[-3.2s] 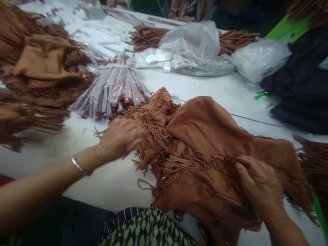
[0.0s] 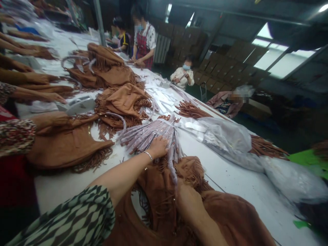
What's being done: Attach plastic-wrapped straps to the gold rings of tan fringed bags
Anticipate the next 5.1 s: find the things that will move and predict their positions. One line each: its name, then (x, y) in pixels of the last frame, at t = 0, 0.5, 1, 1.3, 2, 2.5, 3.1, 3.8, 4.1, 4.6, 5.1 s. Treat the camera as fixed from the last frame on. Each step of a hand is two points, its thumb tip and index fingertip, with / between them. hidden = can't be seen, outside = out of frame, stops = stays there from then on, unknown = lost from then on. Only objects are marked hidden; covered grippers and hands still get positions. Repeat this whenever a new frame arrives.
tan fringed bag: (146, 215) (146, 215) (146, 215) (146, 215) outside outside outside outside outside outside outside
plastic-wrapped strap: (172, 163) outside outside hidden outside outside outside outside outside outside outside
left hand: (170, 150)/(170, 144) (171, 191)/(171, 190) outside outside outside (195, 242)/(186, 242) outside outside outside outside outside

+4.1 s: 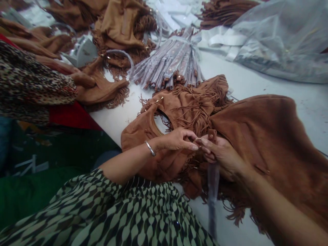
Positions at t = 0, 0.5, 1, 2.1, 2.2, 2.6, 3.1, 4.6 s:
tan fringed bag: (160, 156) (158, 149) (157, 148) (157, 155) (157, 154) (156, 155) (154, 149) (151, 151)
plastic-wrapped strap: (213, 188) (210, 178) (208, 171) (206, 173) (206, 173) (205, 170) (204, 172) (214, 180)
left hand: (198, 149)/(197, 146) (196, 143)/(191, 142) (197, 143)/(196, 138) (191, 143)/(196, 154) (191, 142)/(196, 153) (191, 145)/(194, 152) (192, 150)/(191, 155) (196, 165)/(194, 160)
right hand: (201, 138)/(201, 142) (205, 139)/(203, 142) (209, 134)/(199, 143) (194, 145)/(197, 146) (194, 146)/(197, 147) (194, 145)/(197, 147) (192, 149)/(194, 150) (200, 172)/(200, 169)

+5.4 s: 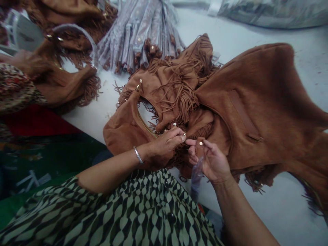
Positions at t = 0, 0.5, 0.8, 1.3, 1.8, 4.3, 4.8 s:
plastic-wrapped strap: (197, 172) (205, 178) (207, 177) (198, 175) (200, 163) hidden (204, 153)
left hand: (185, 136)/(185, 140) (183, 135)/(186, 141) (183, 140)/(186, 143) (182, 139)/(183, 143) (183, 141)/(184, 147) (187, 147)/(184, 150) (189, 148)/(180, 151)
right hand: (203, 140)/(190, 141) (194, 145)/(188, 151) (188, 149)/(190, 150) (185, 148)/(183, 146) (190, 146)/(191, 149) unknown

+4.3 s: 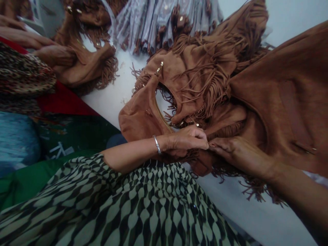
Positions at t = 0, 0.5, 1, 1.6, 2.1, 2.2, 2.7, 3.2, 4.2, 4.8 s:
tan fringed bag: (156, 133) (157, 132) (157, 131) (160, 133) (157, 140) (158, 141) (154, 134) (148, 129) (156, 122) (138, 122)
plastic-wrapped strap: hidden (229, 156) (243, 165) (271, 182) (247, 203) (256, 211) outside (285, 187) hidden hidden
left hand: (208, 146)/(203, 149) (214, 148)/(200, 150) (212, 149)/(203, 149) (212, 153)/(210, 154) (208, 163)/(210, 144) (207, 165)/(214, 141) (203, 152)/(202, 140) (196, 127)/(190, 134) (213, 143)/(215, 146) unknown

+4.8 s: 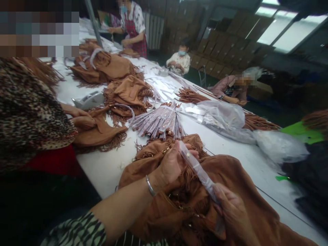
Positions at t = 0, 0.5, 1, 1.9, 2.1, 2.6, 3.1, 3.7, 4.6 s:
tan fringed bag: (156, 198) (156, 198) (156, 198) (156, 199) (154, 200) (153, 202) (154, 201) (152, 205) (153, 203)
plastic-wrapped strap: (202, 176) (190, 187) (194, 203) (202, 212) (198, 221) (185, 217) (184, 221) (185, 216) (190, 218)
left hand: (180, 141)/(187, 150) (192, 167)/(191, 179) (197, 183)/(202, 193) (166, 161)/(163, 159) (166, 171)/(165, 165) (169, 178)/(166, 175) (170, 180)/(168, 177) (168, 180)/(167, 177) (171, 184)/(169, 175)
right hand: (209, 185)/(211, 200) (192, 183)/(187, 192) (181, 162)/(179, 172) (191, 185)/(192, 197) (183, 180)/(184, 190) (173, 170)/(174, 173) (169, 175)/(172, 181) (168, 174)/(172, 179) (170, 173)/(175, 178)

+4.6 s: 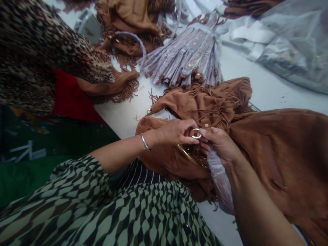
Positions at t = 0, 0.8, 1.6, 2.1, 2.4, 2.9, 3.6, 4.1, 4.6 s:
tan fringed bag: (172, 159) (175, 159) (187, 166) (184, 160) (180, 158) (174, 155) (174, 151) (174, 149) (172, 148)
plastic-wrapped strap: (221, 183) (210, 181) (273, 184) (264, 189) (254, 181) (244, 168) (239, 166) (240, 162) (236, 160)
left hand: (197, 141)/(194, 131) (198, 135)/(197, 122) (205, 145)/(214, 133) (201, 134)/(206, 122) (198, 135)/(200, 124) (194, 136)/(196, 127) (193, 135)/(195, 127) stops
right hand: (198, 130)/(203, 136) (200, 131)/(200, 132) (212, 142)/(213, 140) (220, 128)/(218, 137) (209, 125)/(207, 135) (198, 126)/(200, 138) (198, 126)/(199, 137) (197, 126)/(200, 137) (195, 127)/(198, 139)

